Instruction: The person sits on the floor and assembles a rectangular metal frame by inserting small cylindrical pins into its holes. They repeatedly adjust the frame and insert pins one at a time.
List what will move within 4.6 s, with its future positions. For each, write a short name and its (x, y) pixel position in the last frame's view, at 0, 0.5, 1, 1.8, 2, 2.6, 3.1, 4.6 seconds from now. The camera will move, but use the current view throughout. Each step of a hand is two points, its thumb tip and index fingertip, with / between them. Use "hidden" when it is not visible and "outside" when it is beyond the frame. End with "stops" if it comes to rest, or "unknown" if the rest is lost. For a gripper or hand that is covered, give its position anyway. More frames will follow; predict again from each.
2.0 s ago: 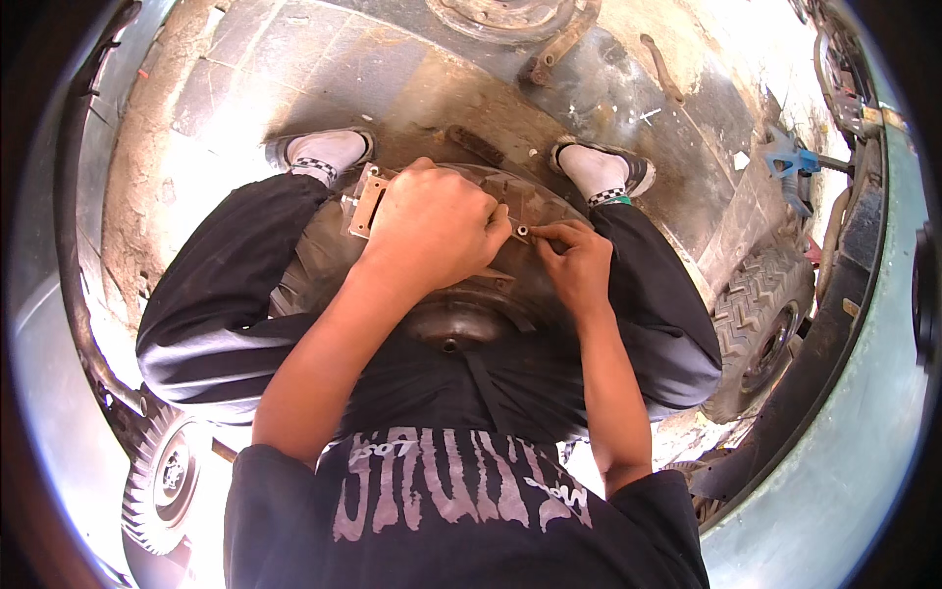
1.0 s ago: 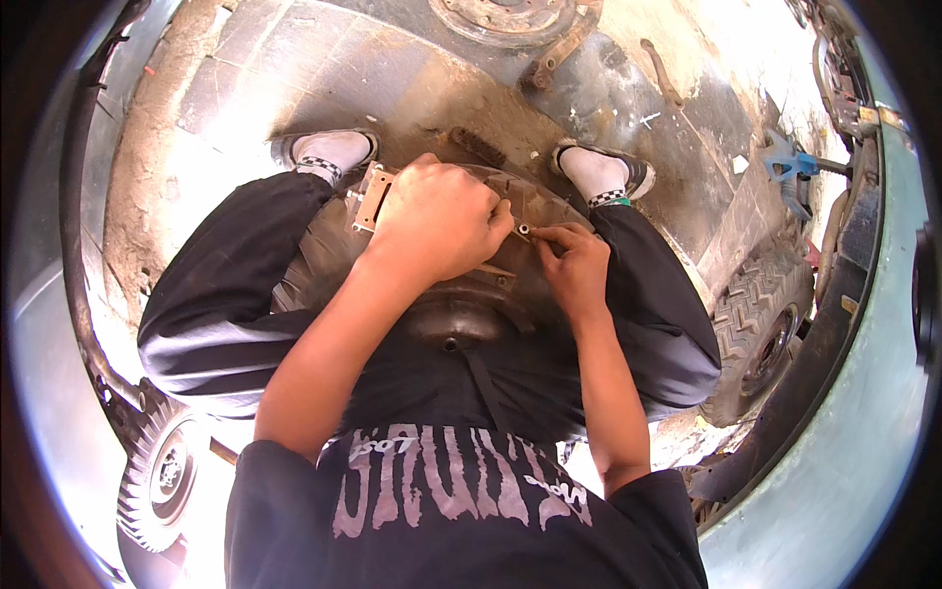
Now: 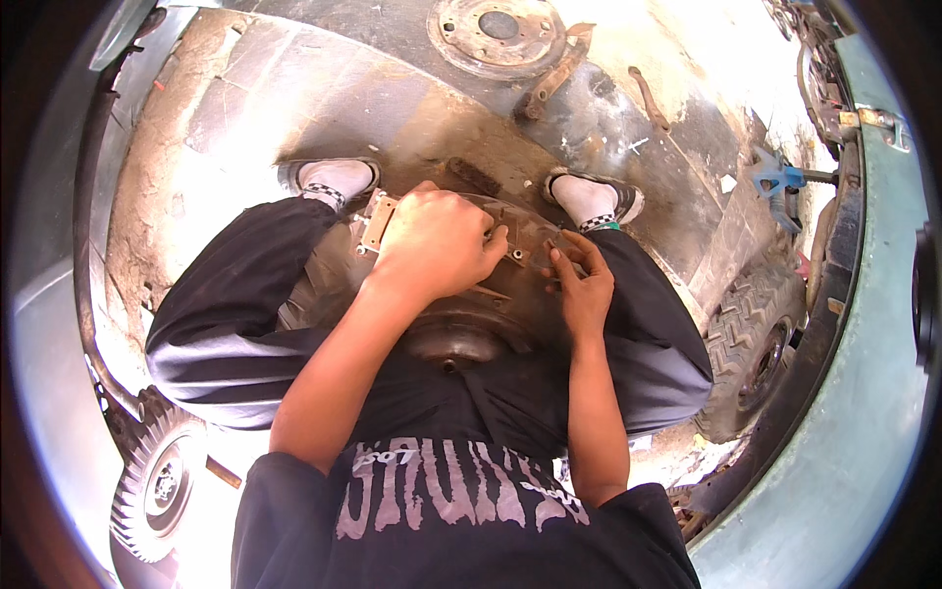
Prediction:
small brown sandpaper piece: (551, 249) (526, 250) (524, 254) (534, 248) (529, 256) stops
right hand: (554, 251)/(556, 241) (535, 257)/(537, 242) (529, 259)/(529, 251) (542, 259)/(544, 243) (535, 266)/(534, 251) stops

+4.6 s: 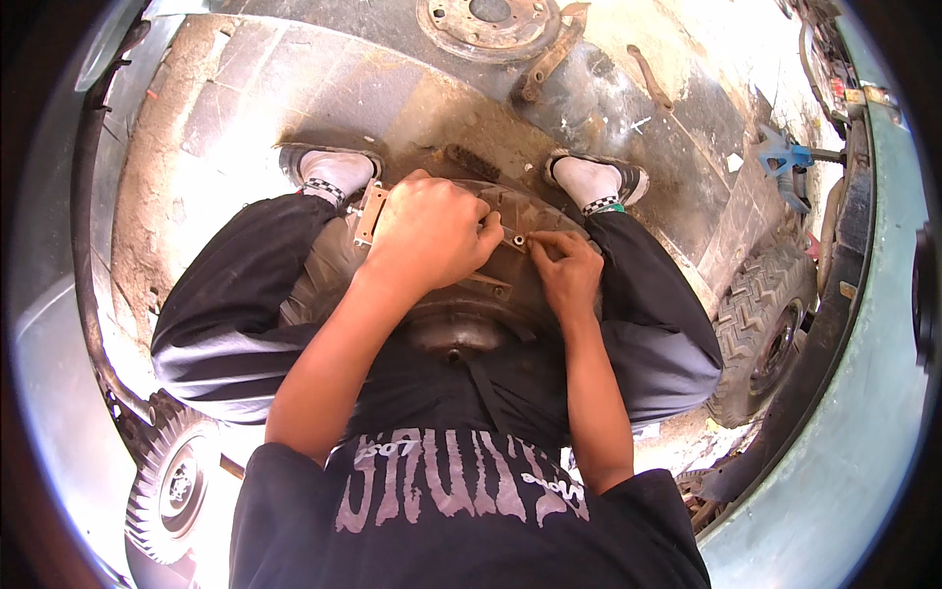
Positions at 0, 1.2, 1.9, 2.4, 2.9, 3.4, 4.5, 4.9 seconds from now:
small brown sandpaper piece: (528, 239) (529, 247) (528, 237) (528, 235) (555, 237) (512, 239) (531, 218) (522, 252)
left hand: (494, 222)/(463, 225) (493, 220)/(464, 226) (491, 218)/(457, 220) (491, 220)/(453, 226) (503, 230)/(470, 224) (480, 256)/(459, 247) (480, 246)/(462, 242) (483, 247)/(467, 239)
right hand: (534, 246)/(536, 236) (534, 250)/(537, 242) (535, 243)/(535, 236) (536, 242)/(536, 236) (555, 246)/(561, 235) (522, 246)/(518, 232) (537, 224)/(537, 213) (529, 255)/(530, 242)

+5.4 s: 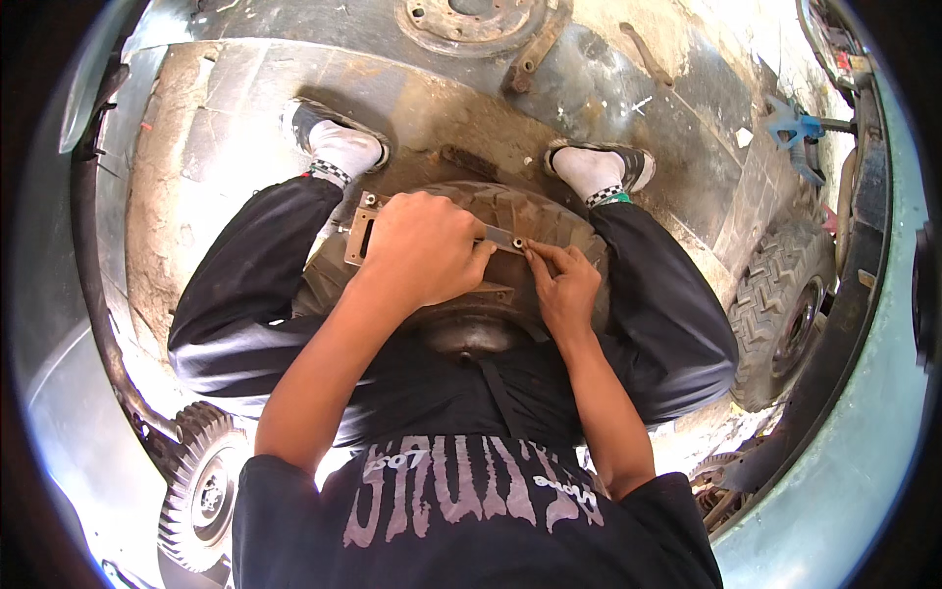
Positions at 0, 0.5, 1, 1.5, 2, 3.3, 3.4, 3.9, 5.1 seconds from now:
small brown sandpaper piece: (527, 246) (519, 237) (512, 233) (529, 235) (521, 230) stops
right hand: (533, 252)/(537, 241) (523, 239)/(525, 227) (519, 238)/(521, 227) (533, 238)/(536, 229) (528, 238)/(531, 230) (529, 242)/(531, 226) (531, 248)/(533, 231) (531, 244)/(531, 229) (528, 240)/(528, 223)

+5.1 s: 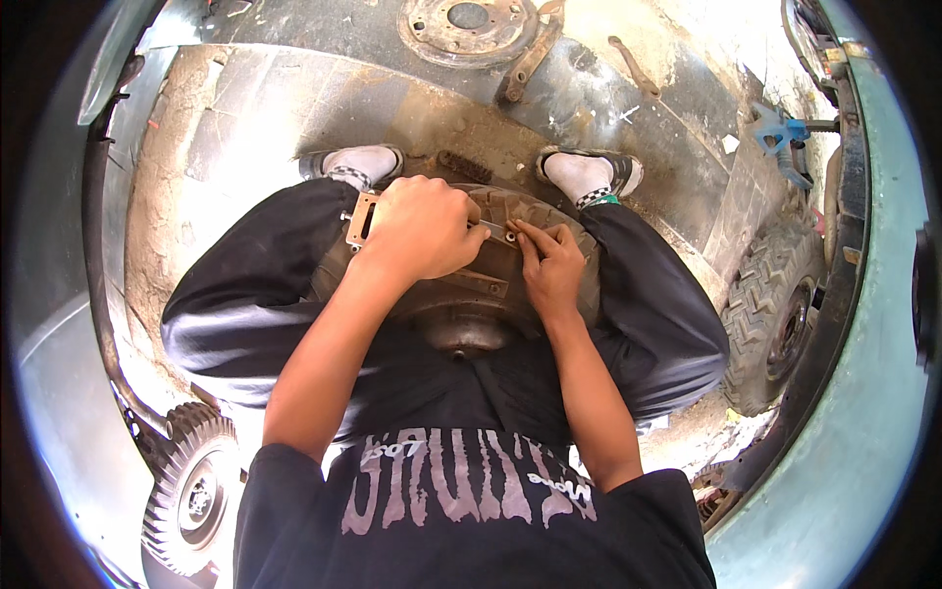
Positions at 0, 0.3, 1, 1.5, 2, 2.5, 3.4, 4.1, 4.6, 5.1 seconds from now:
small brown sandpaper piece: (514, 227) (513, 224) (520, 233) (522, 242) (514, 225) (509, 228) hidden (554, 229) (518, 233) (522, 240)
right hand: (522, 236)/(522, 220) (522, 238)/(520, 220) (527, 238)/(524, 222) (530, 254)/(527, 238) (525, 229)/(519, 218) (521, 229)/(510, 221) (504, 228)/(491, 221) (553, 233)/(555, 225) (525, 237)/(526, 226) (529, 255)/(523, 238)

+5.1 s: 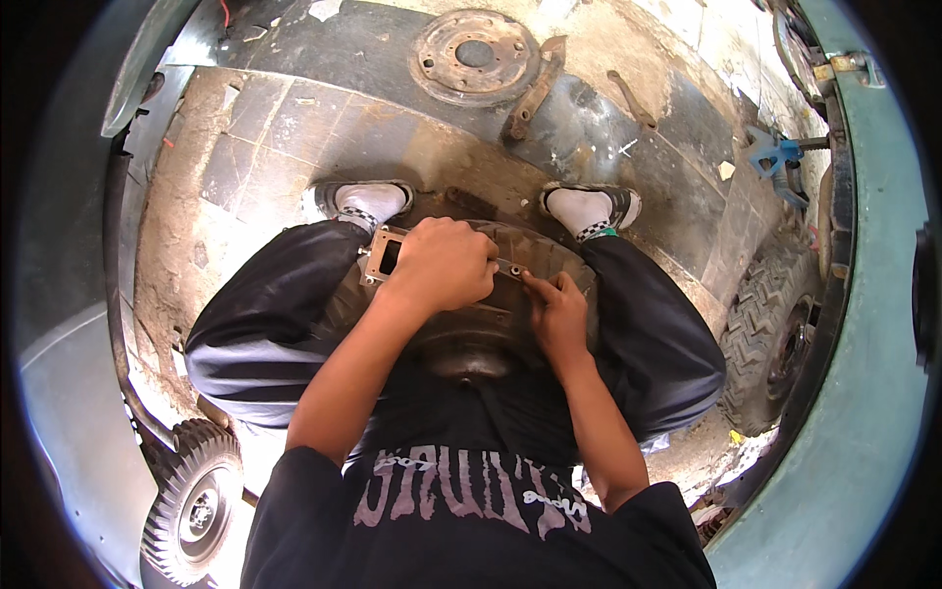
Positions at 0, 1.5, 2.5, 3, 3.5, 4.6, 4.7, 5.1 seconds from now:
small brown sandpaper piece: (524, 275) (526, 270) (506, 271) (510, 275) (505, 272) (525, 286) (517, 286) (503, 275)
left hand: (491, 269)/(483, 260) (491, 267)/(482, 260) (486, 273)/(474, 264) (488, 273)/(476, 264) (490, 270)/(477, 260) (480, 226)/(450, 216) (480, 253)/(455, 213) (462, 269)/(453, 222)
right hand: (530, 290)/(525, 274) (532, 278)/(533, 265) (516, 278)/(511, 265) (531, 285)/(518, 271) (529, 282)/(509, 268) (533, 300)/(533, 269) (524, 300)/(521, 268) (501, 287)/(504, 266)

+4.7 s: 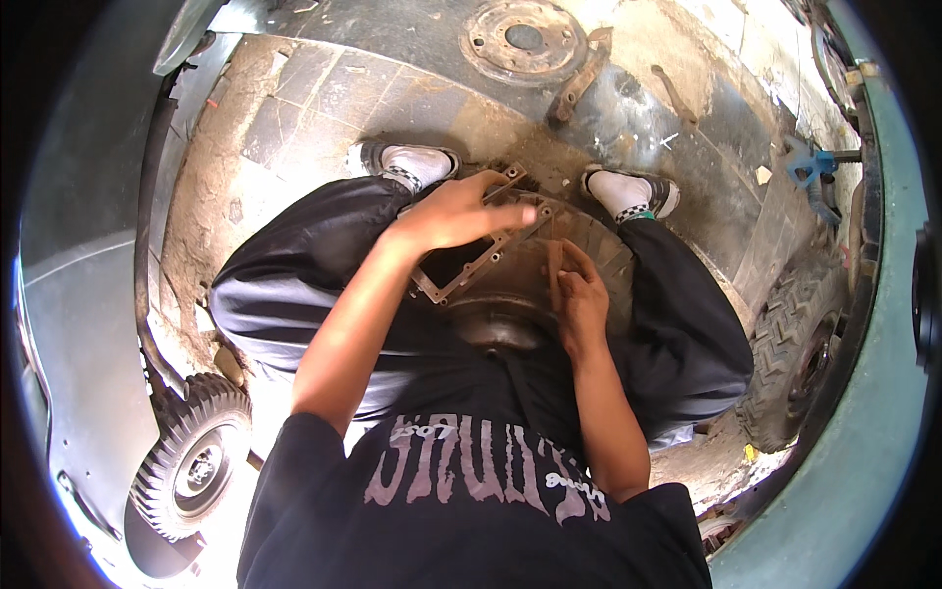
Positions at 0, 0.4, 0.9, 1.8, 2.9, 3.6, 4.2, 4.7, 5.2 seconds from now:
small brown sandpaper piece: (555, 261) (542, 247) (496, 271) (498, 278) (499, 257) (504, 270) (507, 288) (508, 279) (510, 287)
left hand: (524, 216)/(500, 180) (505, 228)/(499, 185) (498, 224)/(483, 206) (501, 222)/(478, 213) (483, 222)/(457, 228) (488, 227)/(460, 233) (489, 225)/(461, 231) (491, 225)/(462, 229) (489, 234)/(461, 236)
right hand: (561, 274)/(560, 243) (540, 258)/(545, 238) (505, 287)/(496, 265) (506, 290)/(501, 272) (505, 267)/(506, 259) (510, 275)/(510, 266) (512, 291)/(510, 280) (515, 283)/(515, 272) (515, 289)/(515, 284)

